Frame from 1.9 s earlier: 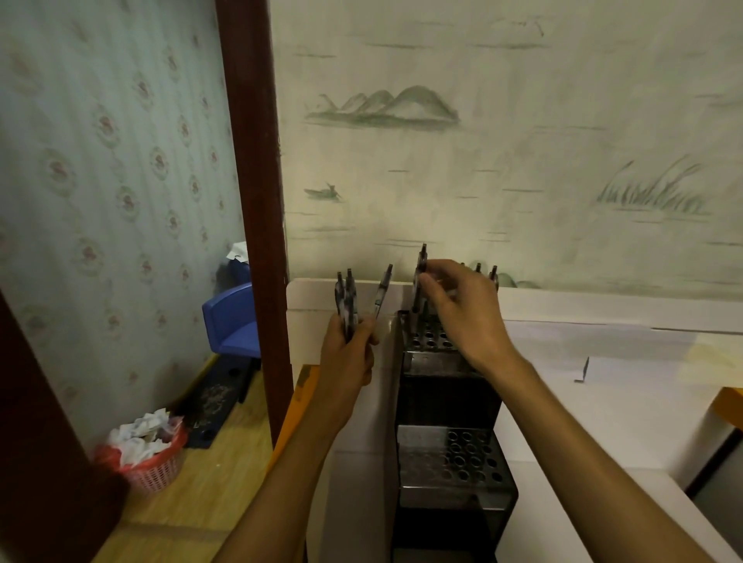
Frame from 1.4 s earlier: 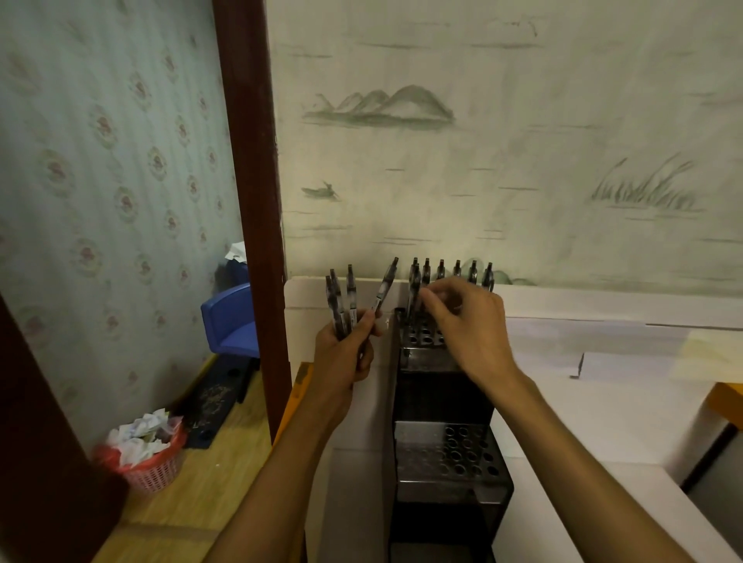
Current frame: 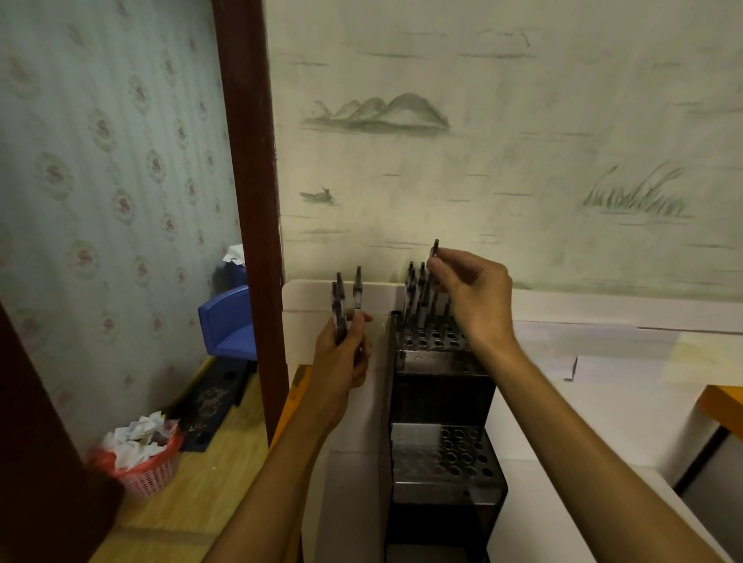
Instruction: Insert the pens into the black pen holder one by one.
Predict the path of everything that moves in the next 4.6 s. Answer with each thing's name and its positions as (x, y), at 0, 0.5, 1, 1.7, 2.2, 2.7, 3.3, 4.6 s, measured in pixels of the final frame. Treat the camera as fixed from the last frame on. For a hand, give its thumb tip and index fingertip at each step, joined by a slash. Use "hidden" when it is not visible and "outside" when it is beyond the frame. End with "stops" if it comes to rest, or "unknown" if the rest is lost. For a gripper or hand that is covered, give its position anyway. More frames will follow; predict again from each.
black click pen: (428, 279) (422, 296) hidden hidden hidden hidden hidden hidden
black click pen: (358, 298) (370, 301) (392, 317) (453, 260) (445, 280) (440, 298) hidden hidden
black click pen: hidden hidden hidden hidden (362, 306) (380, 304) (396, 314) (460, 275)
left hand: (358, 317)/(374, 320) (365, 327)/(377, 328) (384, 335)/(384, 329) (360, 325)/(374, 341) (359, 324)/(378, 325) (370, 328)/(377, 325) (387, 334)/(388, 327) (358, 322)/(368, 328)
right hand: (432, 261)/(438, 247) (423, 289)/(428, 277) (396, 300)/(397, 299) (459, 248)/(455, 244) (448, 269)/(447, 262) (441, 289)/(446, 280) (398, 307)/(399, 303) (463, 271)/(460, 258)

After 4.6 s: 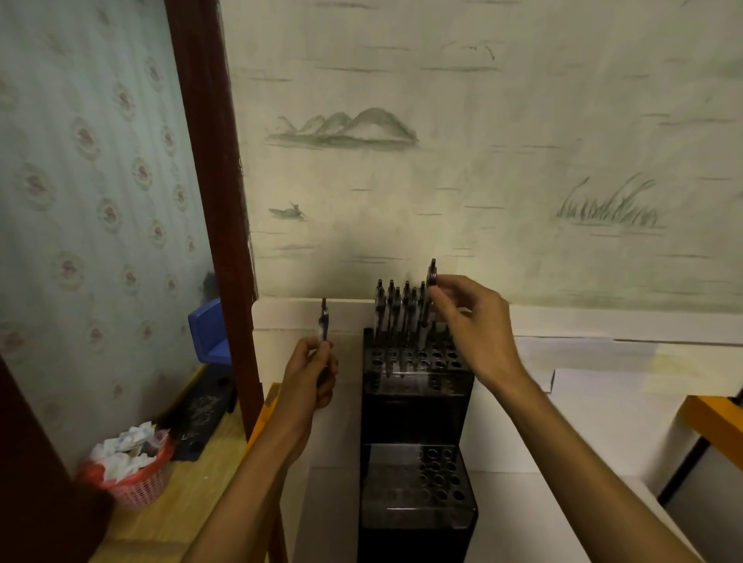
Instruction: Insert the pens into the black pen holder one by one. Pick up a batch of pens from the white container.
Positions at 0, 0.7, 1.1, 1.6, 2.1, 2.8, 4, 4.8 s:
black click pen: (428, 294) (424, 316) hidden hidden hidden hidden hidden hidden
black click pen: (324, 330) (338, 326) (359, 338) (385, 322) (453, 281) (441, 316) hidden hidden
left hand: (327, 342)/(338, 348) (336, 350)/(349, 347) (350, 355)/(361, 339) (336, 354)/(349, 348) (340, 375)/(346, 367) (343, 375)/(353, 373) (678, 488)/(656, 457) outside
right hand: (430, 290)/(429, 277) (427, 312)/(436, 300) (370, 334)/(367, 325) (403, 299)/(400, 296) (459, 271)/(454, 263) (442, 304)/(440, 297) outside outside

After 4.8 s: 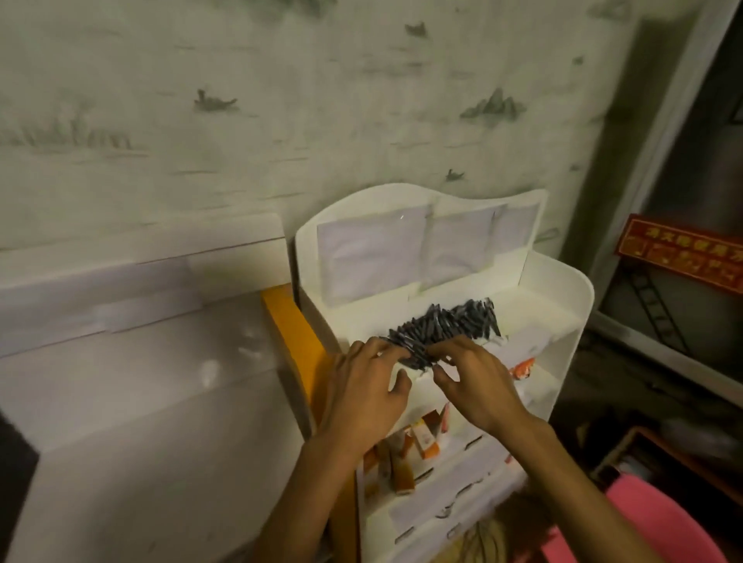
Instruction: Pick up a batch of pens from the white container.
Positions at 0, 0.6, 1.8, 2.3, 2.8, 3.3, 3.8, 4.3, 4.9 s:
bunch of black pens: hidden hidden hidden hidden (414, 293) (403, 326) (391, 322) (371, 339) (376, 319)
left hand: (405, 365)/(409, 345) (419, 322)/(420, 315) (440, 320)/(417, 320) (434, 326)/(419, 314) (419, 306)/(415, 306) (417, 329)/(409, 339) (410, 336)/(405, 334) (390, 345)/(386, 349) (391, 319)/(389, 325)
right hand: (434, 367)/(428, 350) (457, 320)/(450, 314) (468, 297)/(459, 295) (463, 294)/(454, 292) (455, 295)/(448, 294) (448, 299)/(440, 299) (439, 303)/(431, 303) (427, 311)/(419, 311) (428, 305)/(420, 307)

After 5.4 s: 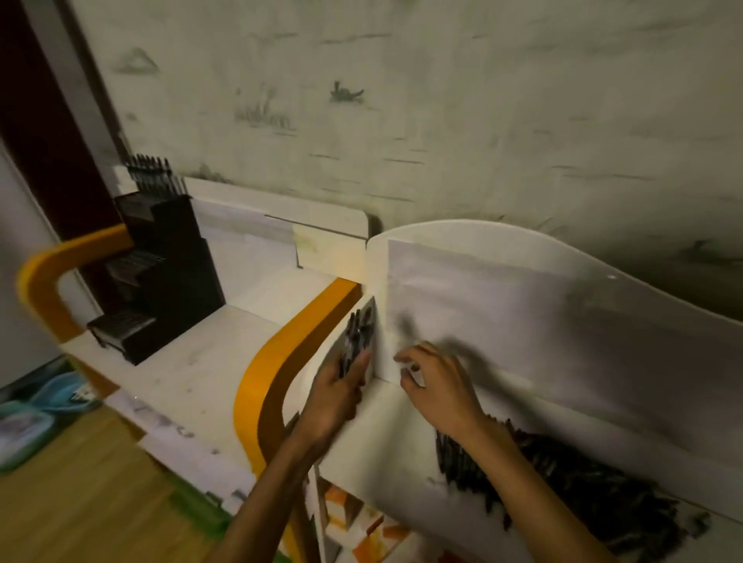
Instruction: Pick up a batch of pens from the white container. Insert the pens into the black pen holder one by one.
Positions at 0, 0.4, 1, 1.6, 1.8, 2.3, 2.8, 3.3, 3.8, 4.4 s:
bunch of black pens: (356, 339) (201, 337) (32, 308) (40, 220) (59, 210) (91, 196) (108, 197) (106, 185) (111, 180) (114, 181)
black click pen: hidden hidden hidden hidden hidden (105, 198) (113, 196) (134, 169) (153, 160) (160, 171)
left hand: (366, 352)/(366, 356) (203, 348)/(218, 348) (38, 322)/(49, 321) (46, 230)/(56, 240) (63, 220)/(73, 225) (92, 206)/(99, 209) (107, 206)/(115, 206) (112, 194)/(103, 201) (113, 187)/(116, 192) (113, 189)/(119, 194)
right hand: (401, 369)/(394, 355) (249, 351)/(242, 336) (102, 313)/(107, 301) (99, 233)/(98, 225) (106, 226)/(107, 218) (109, 202)/(116, 199) (105, 192)/(108, 198) (130, 161)/(139, 164) (149, 156)/(158, 155) (155, 169)/(165, 168)

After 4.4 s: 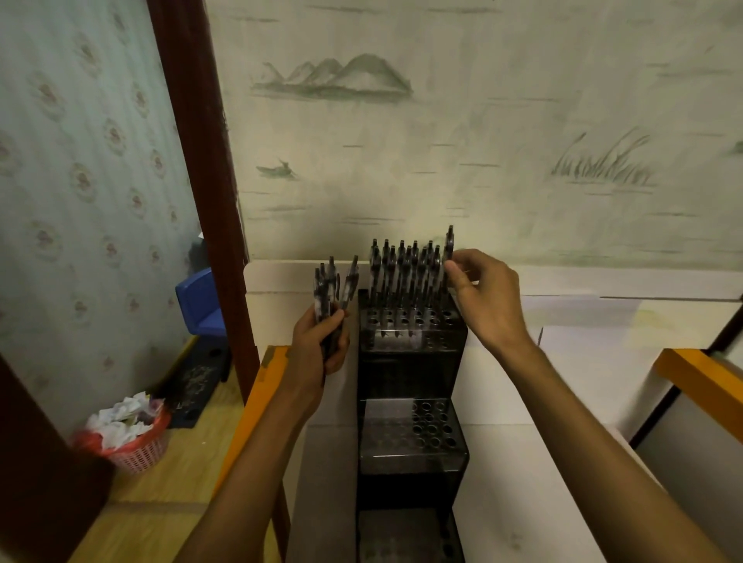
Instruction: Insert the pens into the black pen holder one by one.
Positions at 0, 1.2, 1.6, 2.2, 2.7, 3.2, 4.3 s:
bunch of black pens: (332, 295) (332, 310) (317, 299) (320, 302) (320, 302) (320, 308) (311, 306)
black click pen: hidden (360, 303) (389, 266) (385, 250) (372, 279) (373, 281) hidden
black click pen: hidden hidden hidden hidden (332, 284) (345, 287) (384, 269)
left hand: (341, 310)/(348, 317) (351, 318)/(358, 328) (326, 311)/(347, 313) (325, 312)/(341, 313) (324, 317)/(342, 317) (334, 315)/(347, 308) (325, 311)/(338, 331)
right hand: (447, 262)/(447, 256) (365, 287)/(362, 290) (399, 252)/(396, 251) (388, 243)/(390, 234) (371, 269)/(374, 259) (375, 279)/(382, 283) (401, 249)/(398, 244)

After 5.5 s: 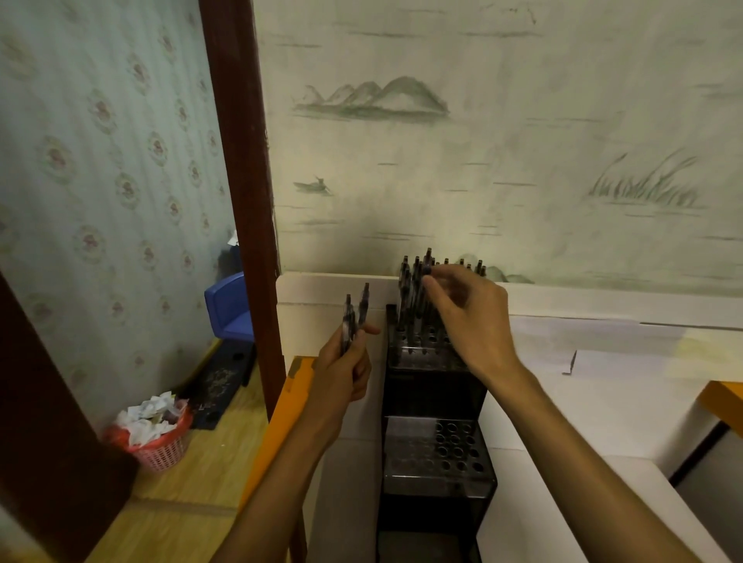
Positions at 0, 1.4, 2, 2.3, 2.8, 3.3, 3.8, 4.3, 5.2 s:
black click pen: (363, 309) (410, 305) (446, 272) (439, 285) (434, 300) hidden hidden hidden hidden
black click pen: hidden hidden hidden hidden (363, 315) (382, 319) (403, 305) (457, 263) (453, 304)
left hand: (360, 334)/(375, 331) (355, 330)/(366, 346) (346, 324)/(363, 341) (350, 327)/(367, 333) (357, 330)/(368, 337) (367, 332)/(382, 330) (357, 332)/(365, 333) (362, 356)/(363, 343) (371, 361)/(369, 343)
right hand: (426, 277)/(425, 267) (432, 278)/(429, 273) (454, 254)/(453, 242) (445, 268)/(444, 255) (437, 289)/(442, 277) (396, 319)/(391, 311) (416, 286)/(414, 279) (460, 253)/(459, 243) (456, 296)/(456, 284)

